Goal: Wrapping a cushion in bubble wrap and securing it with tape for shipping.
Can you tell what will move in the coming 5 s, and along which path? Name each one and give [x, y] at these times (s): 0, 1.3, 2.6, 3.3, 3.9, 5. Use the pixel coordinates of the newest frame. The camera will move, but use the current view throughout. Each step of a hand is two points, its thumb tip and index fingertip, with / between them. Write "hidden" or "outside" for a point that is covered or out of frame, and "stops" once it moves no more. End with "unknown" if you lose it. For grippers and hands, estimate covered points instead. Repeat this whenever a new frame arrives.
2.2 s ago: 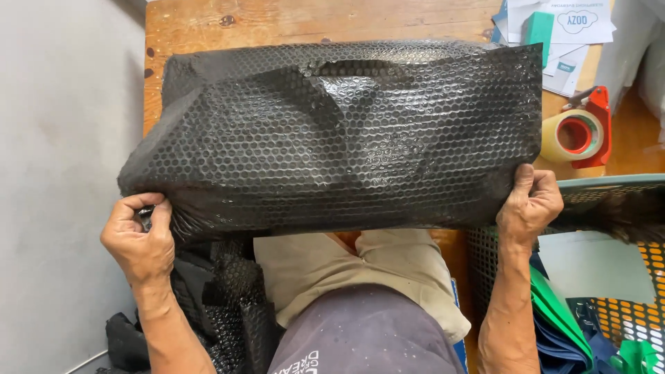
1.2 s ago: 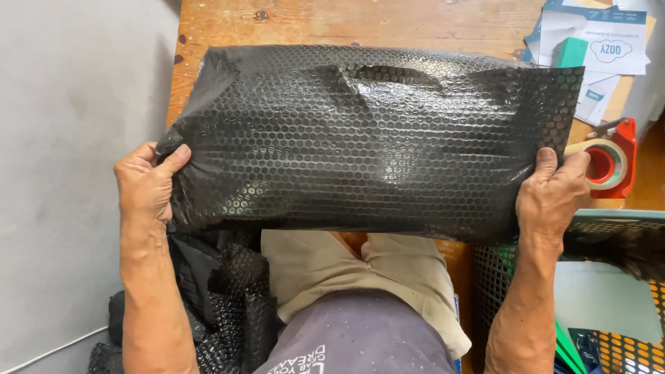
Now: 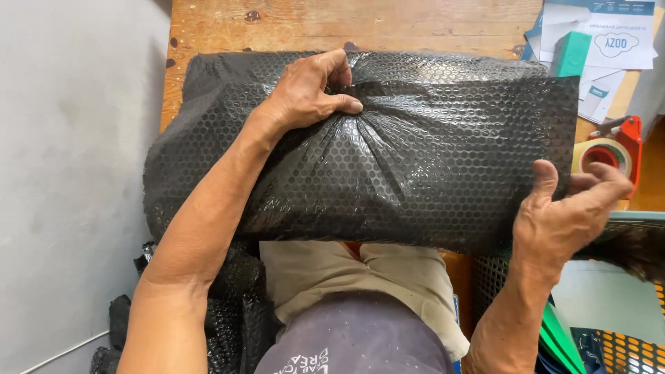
cushion wrapped in black bubble wrap: [362, 151] [357, 154] [355, 153] [352, 149] [350, 153] [345, 153]
red tape dispenser with tape roll: [613, 156] [613, 156] [613, 156] [613, 156] outside [394, 88]
left hand: [359, 110]/[344, 88] [353, 105]/[334, 93] [409, 174]/[389, 106] [406, 146]/[398, 94] [413, 137]/[404, 83] [351, 105]/[343, 55]
right hand: [541, 160]/[587, 169] [354, 157]/[361, 108] [355, 164]/[366, 110] [611, 128]/outside outside [427, 115]/[424, 59]

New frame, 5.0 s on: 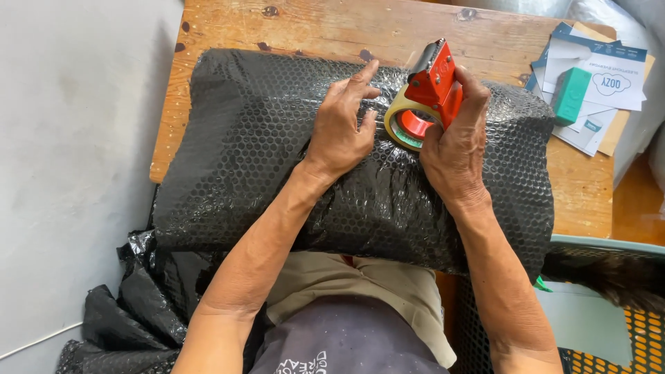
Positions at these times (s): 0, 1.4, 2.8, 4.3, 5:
red tape dispenser with tape roll: [424, 99] [418, 99] [419, 98] [406, 107] [400, 101]
left hand: [372, 111]/[372, 60] [414, 314]/[427, 303] [350, 257]/[343, 273] [395, 69]/[382, 54] [374, 44]/[362, 21]
right hand: [449, 129]/[458, 74] [450, 137]/[447, 77] [447, 134]/[450, 77] [437, 128]/[439, 88] [423, 123]/[436, 85]

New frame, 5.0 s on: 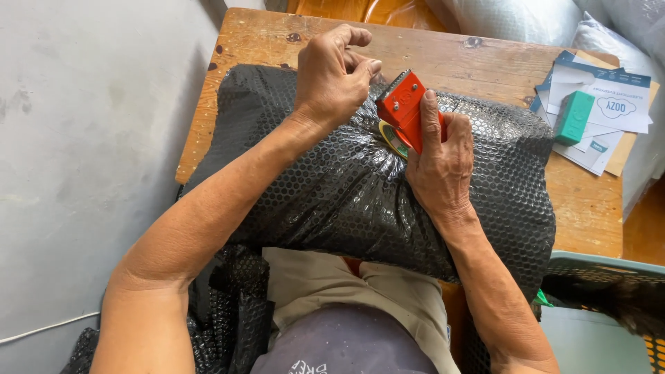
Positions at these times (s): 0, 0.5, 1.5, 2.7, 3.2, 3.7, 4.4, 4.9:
red tape dispenser with tape roll: [403, 112] [400, 111] [396, 109] [417, 104] [557, 123] [587, 197] [590, 211] [590, 211]
strip of clear tape: hidden [363, 72] [375, 60] hidden hidden hidden hidden hidden
left hand: [381, 62]/[370, 43] [359, 41]/[349, 29] [376, 35]/[348, 67] [390, 113]/[351, 47] [388, 117]/[342, 49] [388, 111]/[342, 49] [395, 112]/[349, 45] [394, 114]/[346, 41]
right hand: [425, 134]/[434, 98] [418, 138]/[424, 101] [404, 127]/[415, 92] [438, 134]/[448, 80] [557, 141]/[599, 100] [585, 211]/[591, 199] [544, 146]/[534, 171] [539, 158]/[552, 169]

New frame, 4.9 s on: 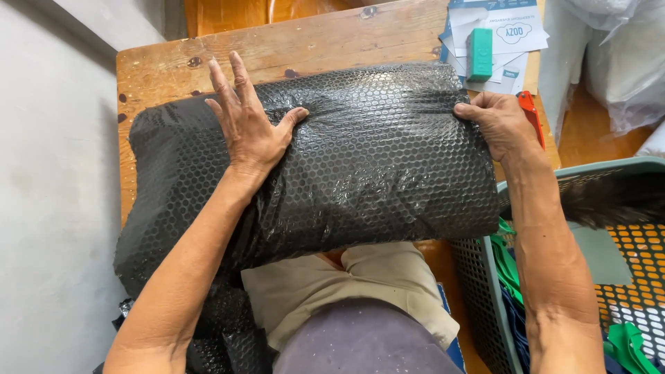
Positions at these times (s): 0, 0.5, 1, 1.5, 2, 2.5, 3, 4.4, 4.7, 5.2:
cushion wrapped in black bubble wrap: [310, 168] [308, 171] [303, 174] [304, 175] [305, 174] [305, 172] [305, 173] [291, 171] stops
strip of clear tape: hidden hidden [266, 55] [270, 66] [288, 38] [338, 26] [339, 86] [298, 107] [297, 109] [285, 120]
left hand: [310, 109]/[230, 55] [312, 109]/[226, 51] [303, 112]/[216, 55] [300, 110]/[230, 50] [322, 113]/[270, 53] [317, 107]/[293, 85] [298, 110]/[283, 117] [289, 109]/[255, 122] [289, 109]/[257, 122] [290, 106]/[272, 125]
right hand: [454, 106]/[468, 112] [445, 101]/[474, 79] [293, 49]/[289, 37] [280, 64]/[284, 50] [288, 36]/[306, 9] [331, 38]/[349, 0] [337, 83]/[348, 60] [299, 112]/[282, 81] [299, 120]/[283, 82] [289, 119]/[275, 74]

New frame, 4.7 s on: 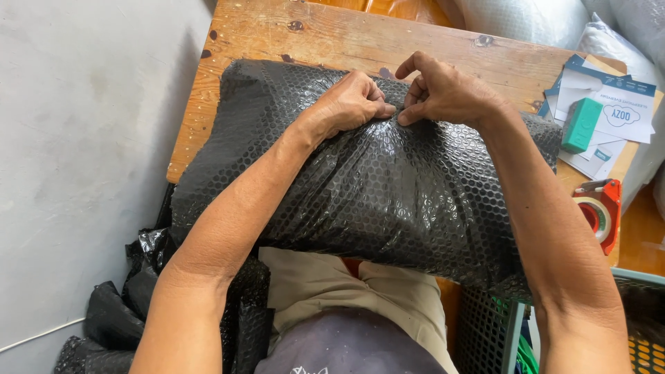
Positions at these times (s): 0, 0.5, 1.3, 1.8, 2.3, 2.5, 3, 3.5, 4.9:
cushion wrapped in black bubble wrap: [372, 171] [373, 173] [376, 174] [376, 174] [384, 174] [381, 174] [381, 176] [380, 177] [395, 176]
strip of clear tape: [405, 114] [396, 123] [389, 113] [396, 116] [403, 118] stops
left hand: [395, 111]/[365, 114] [396, 109]/[375, 122] [383, 102]/[379, 101] [371, 84]/[371, 94] [408, 106]/[386, 107] [412, 121]/[386, 106] [390, 96]/[380, 101] [394, 122]/[382, 111] [305, 214]/[312, 216]
right hand: [401, 126]/[398, 82] [395, 122]/[406, 74] [377, 111]/[397, 94] [344, 162]/[368, 102] [381, 149]/[408, 103] [407, 126]/[433, 99] [414, 92]/[442, 95] [462, 117]/[486, 92] [405, 92]/[416, 75]

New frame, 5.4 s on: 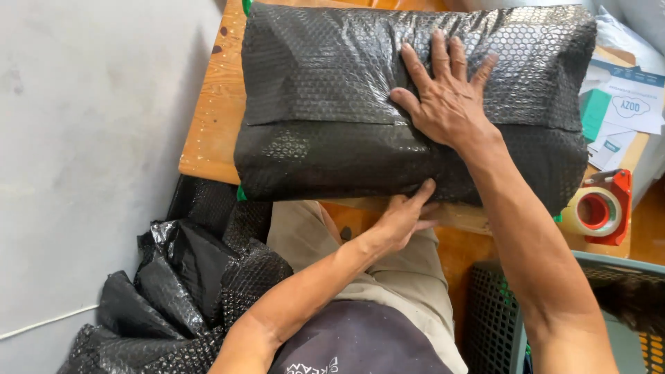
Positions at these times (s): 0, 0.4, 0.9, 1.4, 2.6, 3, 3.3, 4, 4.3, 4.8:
cushion wrapped in black bubble wrap: [414, 104] [421, 108] [417, 106] [421, 107] [415, 128] stops
red tape dispenser with tape roll: [601, 208] [601, 208] [601, 208] [601, 208] [624, 228] [483, 256] [438, 254] [424, 259] [419, 259] [414, 262]
left hand: [431, 182]/[436, 187] [300, 158]/[285, 146] [248, 129]/[234, 123] [251, 114]/[236, 123] [407, 203]/[409, 186] [427, 207]/[458, 221] [415, 222]/[426, 221] [404, 228]/[402, 222] [399, 229]/[398, 221] [371, 215]/[367, 202]
right hand: [397, 91]/[406, 48] [398, 93]/[408, 51] [397, 92]/[407, 50] [397, 92]/[408, 51] [626, 246]/[651, 223] [499, 273]/[503, 249] [460, 267]/[454, 243] [446, 273]/[430, 247] [438, 272]/[423, 247] [440, 279]/[414, 254]

